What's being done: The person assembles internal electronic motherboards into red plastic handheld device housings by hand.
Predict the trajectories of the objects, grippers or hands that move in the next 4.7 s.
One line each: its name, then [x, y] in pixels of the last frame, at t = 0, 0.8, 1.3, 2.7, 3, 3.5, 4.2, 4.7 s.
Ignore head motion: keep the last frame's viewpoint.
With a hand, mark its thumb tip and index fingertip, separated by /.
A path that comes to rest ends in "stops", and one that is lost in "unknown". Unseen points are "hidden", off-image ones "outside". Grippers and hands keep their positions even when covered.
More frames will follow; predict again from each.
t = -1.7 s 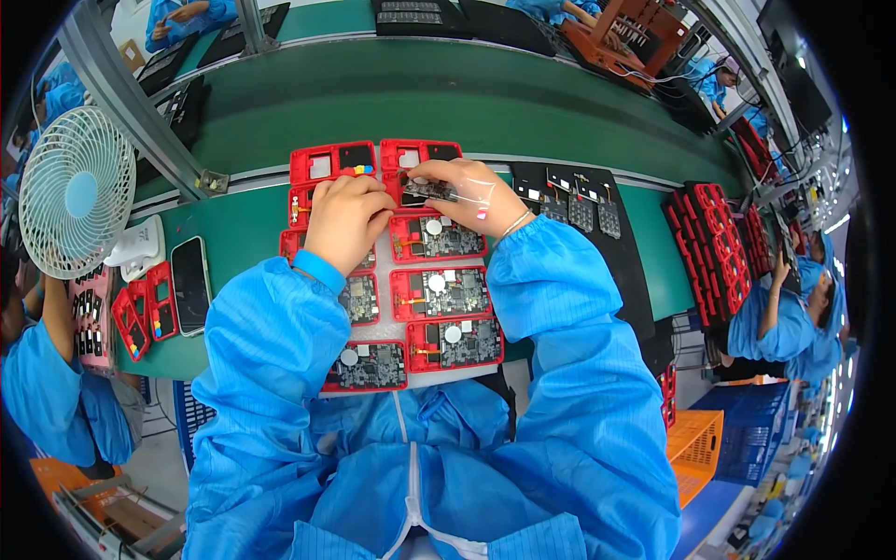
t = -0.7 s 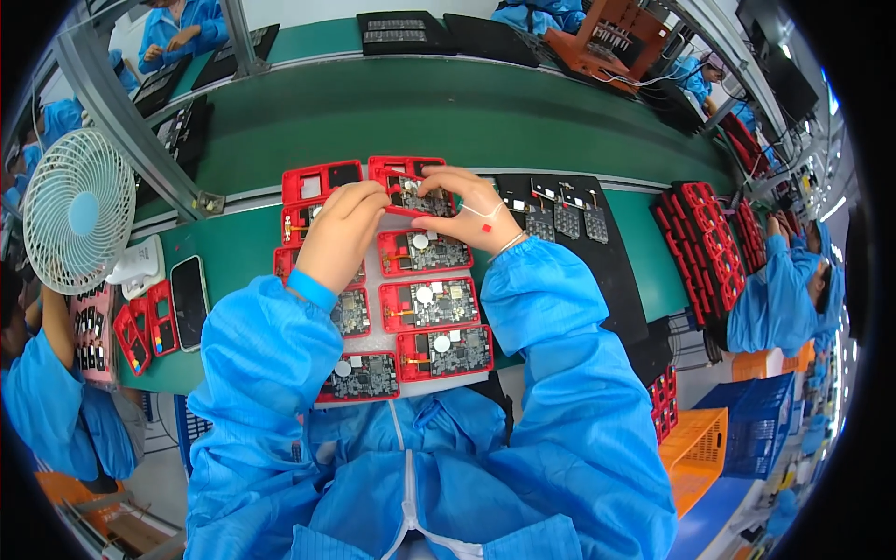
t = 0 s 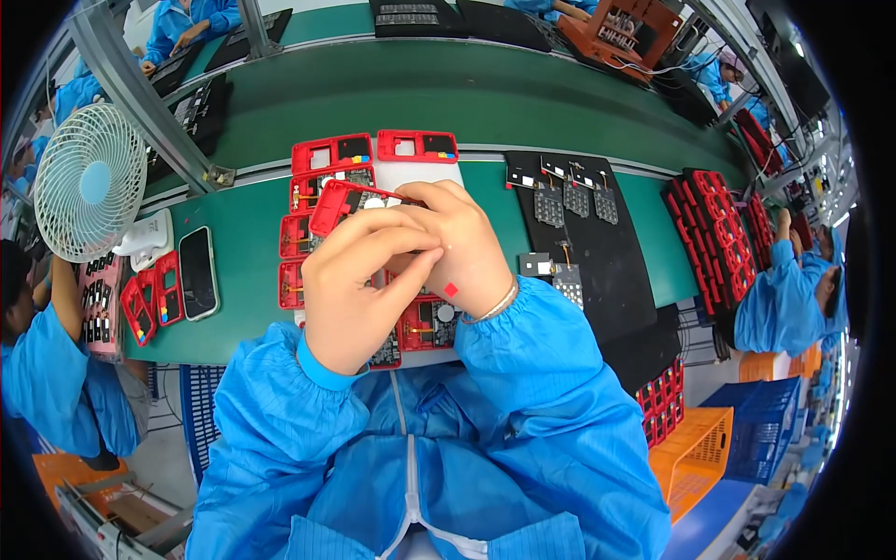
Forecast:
red device housing: [357, 210] [425, 254] [410, 258] [422, 174] stops
circuit board with screen: [370, 204] hidden hidden [424, 174] stops
circuit board with screen: [557, 276] [557, 276] [557, 276] hidden [558, 278] [570, 282] [465, 307] [484, 284]
left hand: [429, 257]/[426, 230] [375, 368]/[359, 356] [380, 276]/[374, 268] [348, 300]/[336, 257] [358, 386]/[381, 346] [373, 384]/[386, 350] [425, 338]/[427, 307] [364, 283]/[367, 273]
right hand: [386, 249]/[385, 218] [471, 268]/[420, 251] [453, 265]/[412, 256] [449, 198]/[436, 184] [556, 280]/[577, 259] [579, 298]/[589, 245] [474, 295]/[481, 245] [443, 286]/[459, 225]

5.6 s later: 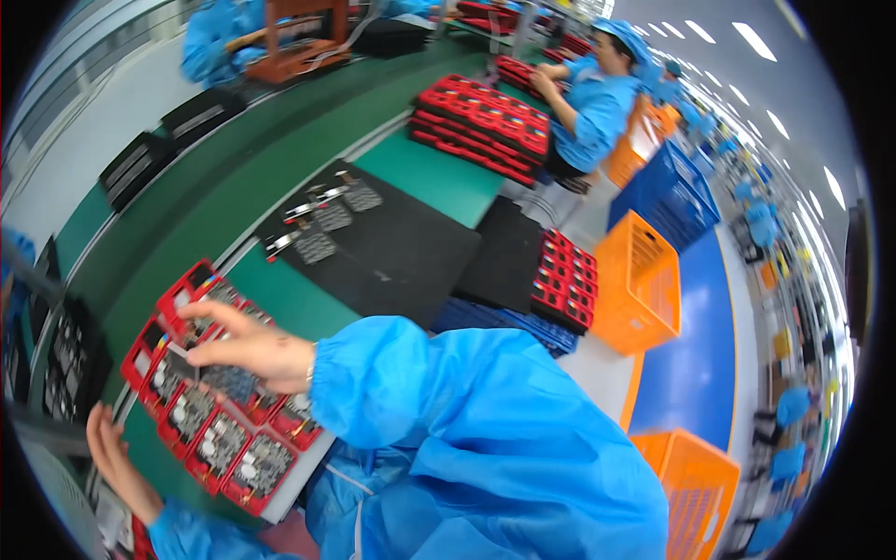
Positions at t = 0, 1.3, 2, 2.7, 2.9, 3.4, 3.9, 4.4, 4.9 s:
red device housing: [147, 350] [143, 355] [144, 354] [141, 355] [135, 347] [113, 389] [137, 386] [191, 381] [197, 384]
circuit board with screen: [217, 375] [143, 352] [143, 352] [147, 348] [145, 337] [125, 373] hidden hidden hidden
left hand: [100, 423]/[97, 403] [146, 366]/[143, 358] [147, 367]/[143, 360] [148, 366]/[143, 357] [144, 363]/[130, 345] [163, 392]/[133, 377] [158, 428]/[143, 416] [173, 401]/[164, 389] [183, 387]/[156, 375]
right hand: [193, 352]/[181, 313] [157, 357]/[136, 347] [156, 353]/[152, 347] [174, 350]/[161, 343] [165, 346]/[150, 330] [156, 387]/[141, 374] [173, 383]/[169, 366] [220, 336]/[194, 359] [217, 345]/[200, 353]

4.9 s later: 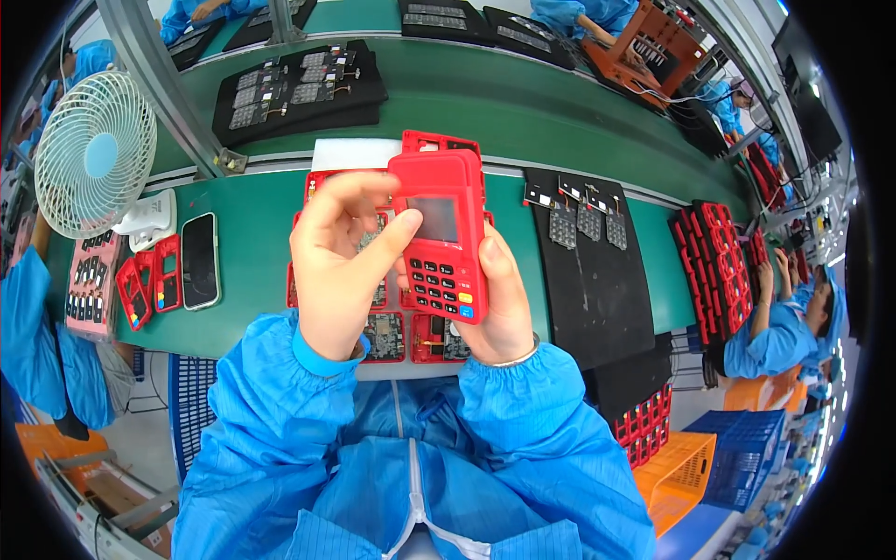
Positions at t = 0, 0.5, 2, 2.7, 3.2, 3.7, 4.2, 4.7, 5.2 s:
red device housing: [441, 235] [347, 149] [335, 146] stops
circuit board with screen: hidden [351, 150] [377, 146] [377, 146] [377, 146] [377, 146] hidden hidden hidden
circuit board with screen: [613, 224] [613, 224] [614, 219] [604, 215] [477, 293] [457, 239] [467, 144] [448, 152] [441, 146]
left hand: [409, 219]/[393, 183] [229, 257]/[225, 231] [274, 272]/[281, 243] [271, 274]/[273, 247] [450, 287]/[459, 272] [496, 367]/[515, 323] [413, 159]/[417, 114] [413, 163]/[415, 119] [414, 165]/[419, 122]
right hand: [494, 227]/[432, 207] [353, 168]/[344, 137] [609, 232]/[627, 231] [620, 192]/[617, 187] [478, 271]/[465, 210] [451, 247]/[442, 205] [458, 156]/[457, 129] [448, 166]/[436, 147] [433, 160]/[430, 136]

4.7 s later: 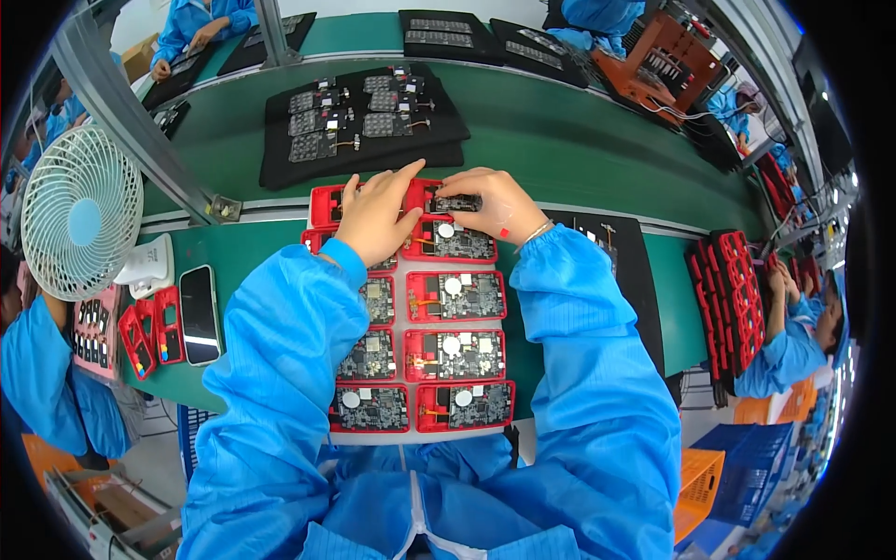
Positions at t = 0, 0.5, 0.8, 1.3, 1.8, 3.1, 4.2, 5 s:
red device housing: [437, 199] [440, 200] [444, 201] [443, 198] [452, 199] [453, 199] [410, 180] [480, 353]
circuit board with screen: [454, 203] [447, 197] [449, 198] [445, 193] [459, 199] [461, 199] [427, 184] hidden
left hand: [417, 211]/[418, 163] [418, 214]/[422, 166] [412, 214]/[417, 168] [419, 217]/[420, 205] [421, 218]/[419, 213] [421, 215]/[423, 193] [471, 263]/[468, 236] [457, 369]/[444, 361]
right hand: [454, 215]/[441, 194] [438, 210]/[434, 182] [445, 214]/[439, 176] [449, 204]/[451, 187] [465, 213]/[464, 192] [466, 215]/[460, 194] [435, 229]/[438, 191] [529, 398]/[471, 357]

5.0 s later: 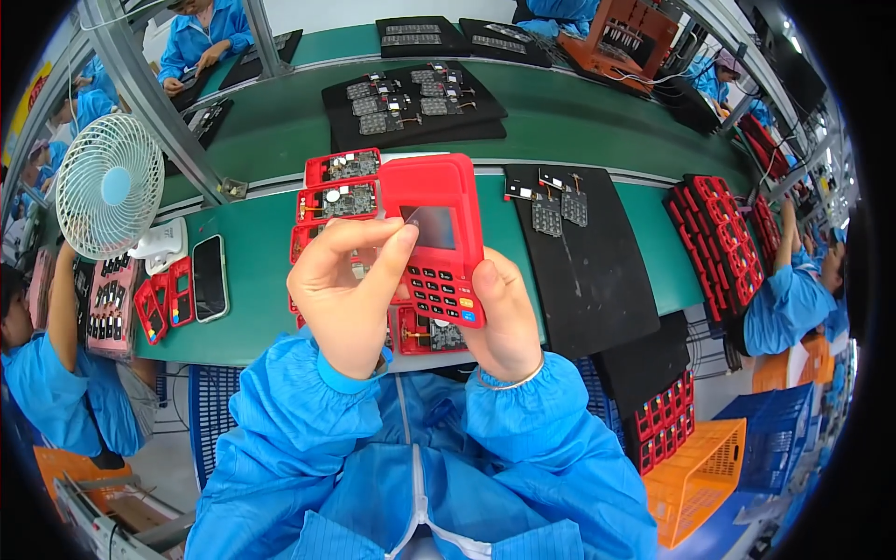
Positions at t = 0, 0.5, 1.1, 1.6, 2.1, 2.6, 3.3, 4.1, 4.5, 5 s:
red device housing: [428, 191] [428, 191] [428, 191] [428, 191] [428, 191] [428, 191] [428, 191] [422, 195] [428, 190] [399, 121]
red device housing: [343, 167] [343, 167] [343, 167] [343, 167] [343, 167] [343, 167] [343, 167] [328, 162] [342, 135] [362, 57]
red device housing: [435, 241] [425, 243] [418, 246] [414, 248] [405, 250] [433, 141] [414, 157] [417, 158] [436, 146] [415, 81]
circuit board with screen: [432, 190] [432, 190] [432, 190] [432, 190] [432, 190] [432, 190] [432, 190] [431, 194] [437, 191] [404, 125]
circuit board with screen: [351, 165] [351, 165] [351, 165] [351, 165] [351, 165] [351, 165] [351, 165] [343, 162] [356, 137] [371, 60]
circuit board with screen: hidden hidden hidden hidden hidden [443, 142] [422, 158] [426, 158] [446, 148] [422, 85]
white foam sheet with red housings: [391, 259] [391, 259] [391, 259] [391, 259] [391, 259] [391, 259] [391, 259] [384, 248] [374, 236] [336, 136]
clear protective film: [424, 224] [421, 229] [409, 232] [402, 232] [395, 238] hidden hidden hidden hidden hidden
left hand: [408, 237]/[395, 226] [391, 246]/[374, 234] [390, 245]/[378, 232] [380, 249]/[366, 236] [380, 246]/[340, 209] [241, 317]/[235, 293] [363, 379]/[395, 389] [371, 367]/[399, 367] [330, 342]/[329, 314] [256, 169]/[269, 161]
right hand: [475, 260]/[426, 240] [464, 263]/[416, 240] [459, 267]/[413, 242] [451, 269]/[407, 245] [439, 272]/[406, 247] [447, 163]/[438, 135] [413, 146]/[420, 145] [403, 146]/[419, 159] [427, 131]/[436, 143] [434, 72]/[442, 90]

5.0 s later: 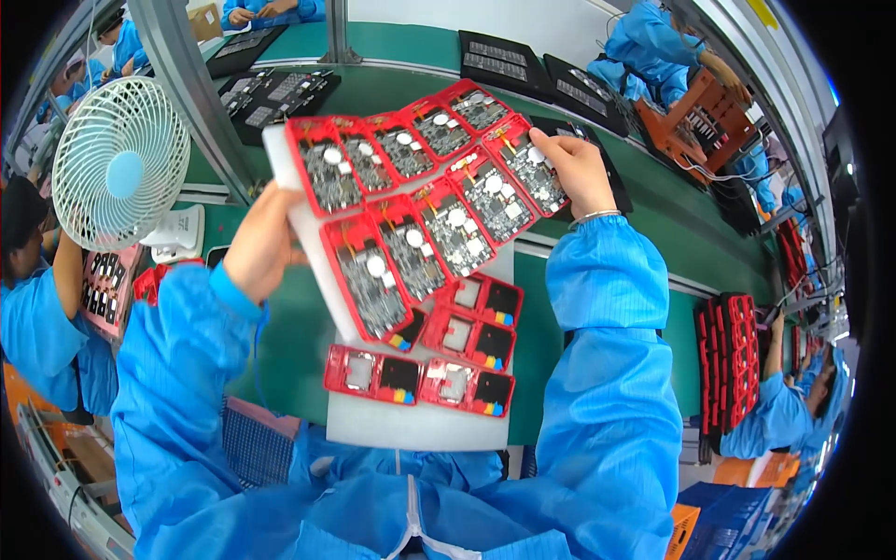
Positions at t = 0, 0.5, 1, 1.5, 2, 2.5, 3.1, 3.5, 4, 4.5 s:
red device housing: [490, 193] [461, 144] [429, 162] [431, 159] [470, 167] stops
red device housing: [475, 105] [486, 82] [465, 112] [470, 113] [500, 128] stops
red device housing: [531, 164] [495, 128] [465, 159] [469, 163] [507, 175] stops
circuit board with screen: [496, 202] [460, 147] [429, 166] [430, 163] [467, 168] stops
circuit board with screen: [480, 108] [486, 83] [465, 115] [469, 116] [498, 128] stops
circuit board with screen: [538, 172] [497, 132] [464, 164] [469, 169] [508, 179] stops
white foam sheet with red housings: [413, 189] [416, 121] [398, 132] [401, 129] [436, 140] stops
red device housing: hidden [409, 238] [409, 238] [409, 238] [409, 238] [405, 225] [390, 218] stops
red device housing: hidden [393, 282] [393, 282] [393, 282] [393, 282] [393, 266] [379, 255] stops
red device housing: [392, 326] [392, 326] [392, 326] [392, 326] [392, 326] [374, 311] [369, 298] stops
red device housing: [374, 375] [374, 375] [374, 375] [374, 375] [374, 375] [374, 375] [366, 344] stops
red device housing: [483, 298] [483, 298] [483, 298] [483, 298] [483, 298] [477, 290] [472, 228] stops
red device housing: [469, 337] [469, 337] [469, 337] [469, 337] [469, 337] [462, 330] [464, 265] stops
red device housing: [466, 386] [466, 386] [466, 386] [466, 386] [466, 386] [454, 382] [467, 306] [477, 309] stops
left hand: [302, 193]/[318, 181] [344, 104]/[352, 98] [319, 112]/[326, 108] [309, 108]/[312, 106] [343, 107]/[338, 99] [399, 302]/[412, 240] [363, 378]/[399, 295] [366, 352]/[373, 280] [185, 301]/[135, 277] [175, 299]/[131, 267]
right hand: [533, 132]/[532, 150] [505, 102]/[507, 119] [487, 145]/[479, 154] [484, 135]/[488, 140] [490, 128]/[491, 127] [462, 422]/[447, 337] [471, 341]/[465, 271] [469, 333]/[479, 272] [489, 295]/[497, 252] [485, 292]/[497, 252]

